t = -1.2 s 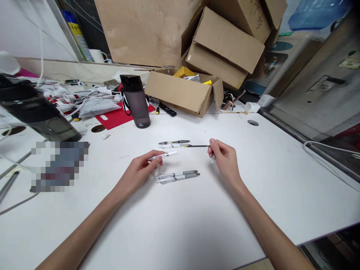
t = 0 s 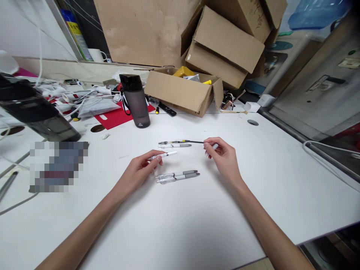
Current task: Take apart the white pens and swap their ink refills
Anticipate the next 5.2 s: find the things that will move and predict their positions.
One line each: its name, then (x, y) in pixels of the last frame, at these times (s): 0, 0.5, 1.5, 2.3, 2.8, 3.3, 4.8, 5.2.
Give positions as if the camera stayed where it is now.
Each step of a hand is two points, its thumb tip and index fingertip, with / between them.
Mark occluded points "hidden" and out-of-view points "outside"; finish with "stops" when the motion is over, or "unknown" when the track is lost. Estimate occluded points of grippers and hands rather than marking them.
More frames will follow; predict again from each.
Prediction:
white pen barrel: (164, 154) (165, 155) (161, 151) (166, 159) (159, 158) (166, 158) (170, 161) (172, 164)
black ink refill: (192, 142) (195, 143) (190, 145) (185, 156) (182, 152) (184, 155) hidden hidden
gray pen grip section: (213, 149) (212, 150) (211, 148) (198, 165) (204, 147) (196, 152) (188, 159) (190, 163)
left hand: (161, 157)/(166, 156) (162, 158)/(166, 155) (158, 153)/(163, 157) (166, 162)/(173, 158) (164, 158)/(168, 155) (166, 161)/(172, 158) (167, 163)/(171, 161) (169, 165)/(172, 164)
right hand: (206, 144)/(204, 144) (207, 142)/(206, 150) (204, 145)/(203, 146) (196, 150)/(192, 160) (203, 147)/(201, 144) (195, 154)/(192, 152) (192, 155)/(188, 158) (194, 153)/(195, 167)

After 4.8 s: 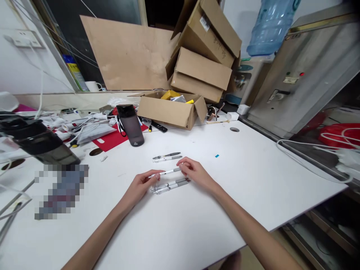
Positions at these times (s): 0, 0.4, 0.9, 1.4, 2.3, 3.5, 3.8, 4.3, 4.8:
white pen barrel: (163, 173) (164, 175) (161, 171) (153, 165) (197, 151) (199, 151) (198, 150) (200, 148) (191, 146)
gray pen grip section: (178, 170) (180, 172) (176, 169) (159, 187) (186, 162) (188, 160) stops
left hand: (160, 175)/(164, 173) (162, 176)/(165, 176) (156, 167)/(163, 172) (156, 169)/(163, 169) (153, 175)/(157, 174) stops
right hand: (180, 166)/(178, 168) (182, 163)/(185, 176) (179, 164)/(182, 176) (165, 176)/(166, 186) (203, 138)/(205, 147) (207, 137)/(206, 147) (206, 138)/(206, 146) (208, 137)/(208, 146) (191, 143)/(187, 142)

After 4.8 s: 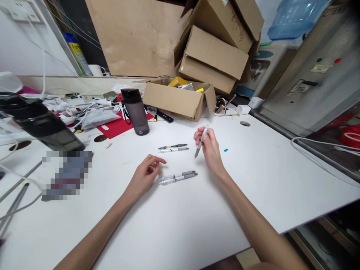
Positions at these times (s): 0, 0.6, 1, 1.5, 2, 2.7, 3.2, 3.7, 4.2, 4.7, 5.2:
white pen barrel: (204, 136) (168, 163) (169, 155) (169, 172) stops
gray pen grip section: (197, 151) (189, 152) (184, 153) (186, 170) stops
white pen barrel: (169, 151) (169, 151) (169, 151) (169, 151) (169, 151) (169, 151) (169, 151) (171, 151) (161, 162) (167, 162) (168, 162)
gray pen grip section: (183, 149) (183, 149) (183, 149) (183, 149) (183, 149) (183, 149) (183, 149) (187, 150) (180, 160) stops
left hand: (161, 166)/(166, 166) (167, 164)/(167, 164) (161, 159)/(160, 159) (161, 173)/(161, 174) (161, 174)/(161, 175) (155, 159)/(156, 151) (157, 158)/(159, 150) (160, 158)/(160, 151) (163, 163)/(165, 161) (163, 162)/(166, 167) (164, 161)/(166, 169)
right hand: (204, 133)/(199, 131) (176, 165)/(172, 164) (187, 149)/(183, 151) (185, 167)/(185, 170) (185, 169)/(184, 171) (194, 150)/(191, 147) (192, 149)/(189, 147) (187, 151)/(186, 148) (179, 159)/(178, 165) (181, 159)/(184, 167) (182, 157)/(185, 166)

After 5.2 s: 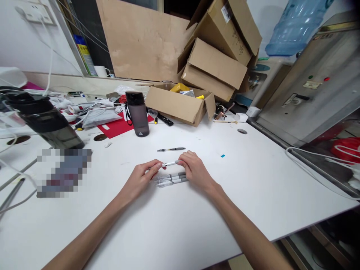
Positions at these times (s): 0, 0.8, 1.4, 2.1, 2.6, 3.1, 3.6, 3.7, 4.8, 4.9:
white pen barrel: (166, 164) (165, 165) (166, 165) (166, 165) (161, 166) (160, 162) (160, 162) (160, 162) (159, 159) (159, 159)
black ink refill: hidden hidden hidden hidden (176, 159) (177, 156) (177, 157) (176, 158) (195, 146) (195, 145)
gray pen grip section: (179, 162) (180, 163) (180, 163) (182, 160) (187, 155) (190, 151) (187, 157) (186, 160) (205, 155) (205, 154)
left hand: (162, 163)/(164, 171) (161, 163)/(157, 176) (162, 165)/(159, 177) (163, 164)/(162, 177) (161, 162)/(164, 175) (160, 161)/(161, 169) (159, 162)/(161, 168) (160, 162)/(162, 169) (156, 159)/(158, 167) (156, 159)/(158, 168)
right hand: (180, 160)/(182, 169) (178, 163)/(177, 166) (178, 163)/(175, 164) (178, 161)/(176, 160) (183, 159)/(182, 158) (188, 152)/(184, 152) (189, 151)/(185, 156) (187, 153)/(184, 159) (206, 141)/(206, 152) (206, 141)/(205, 152)

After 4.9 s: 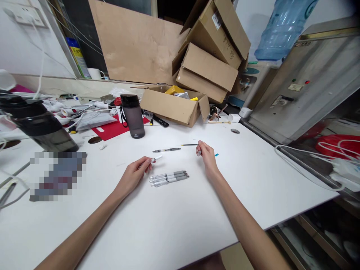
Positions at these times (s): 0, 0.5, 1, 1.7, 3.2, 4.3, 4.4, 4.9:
black ink refill: (190, 145) (190, 145) (184, 144) (185, 150) (185, 149) (191, 144) (190, 144) (181, 154)
left hand: (152, 160)/(154, 168) (155, 162)/(154, 174) (154, 161)/(154, 173) (153, 162)/(151, 175) (153, 163)/(155, 168) stops
right hand: (199, 141)/(199, 151) (199, 142)/(199, 151) (192, 145)/(192, 149) (197, 142)/(196, 159) (194, 150)/(192, 149) (201, 144)/(199, 154) (198, 145)/(198, 151) (190, 153)/(189, 154)

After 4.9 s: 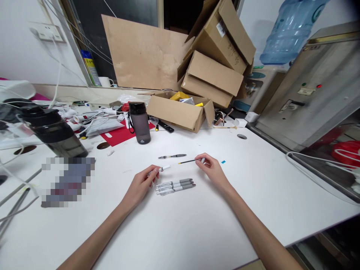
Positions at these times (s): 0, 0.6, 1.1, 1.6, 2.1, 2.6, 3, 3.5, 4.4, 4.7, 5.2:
white pen barrel: (160, 170) (163, 171) (164, 175) (161, 171) (163, 172) (166, 175) stops
black ink refill: (187, 161) (185, 164) (180, 171) (179, 166) (179, 167) hidden hidden hidden hidden hidden hidden
gray pen grip section: (202, 160) (201, 161) (192, 169) (194, 162) (192, 164) (187, 170) (186, 172) (186, 172) (185, 172) (185, 172) (184, 175)
left hand: (159, 169)/(161, 177) (161, 172)/(164, 174) (166, 175)/(168, 175) (162, 173)/(165, 172) (164, 174)/(167, 172) (167, 178)/(170, 175) stops
right hand: (196, 161)/(195, 161) (195, 161)/(193, 162) (186, 169)/(185, 173) (194, 161)/(192, 160) (190, 164)/(189, 164) (184, 171)/(183, 170) (182, 173)/(181, 172) (183, 173)/(182, 171) (183, 174)/(181, 169) (184, 172)/(182, 170) (186, 168)/(182, 172)

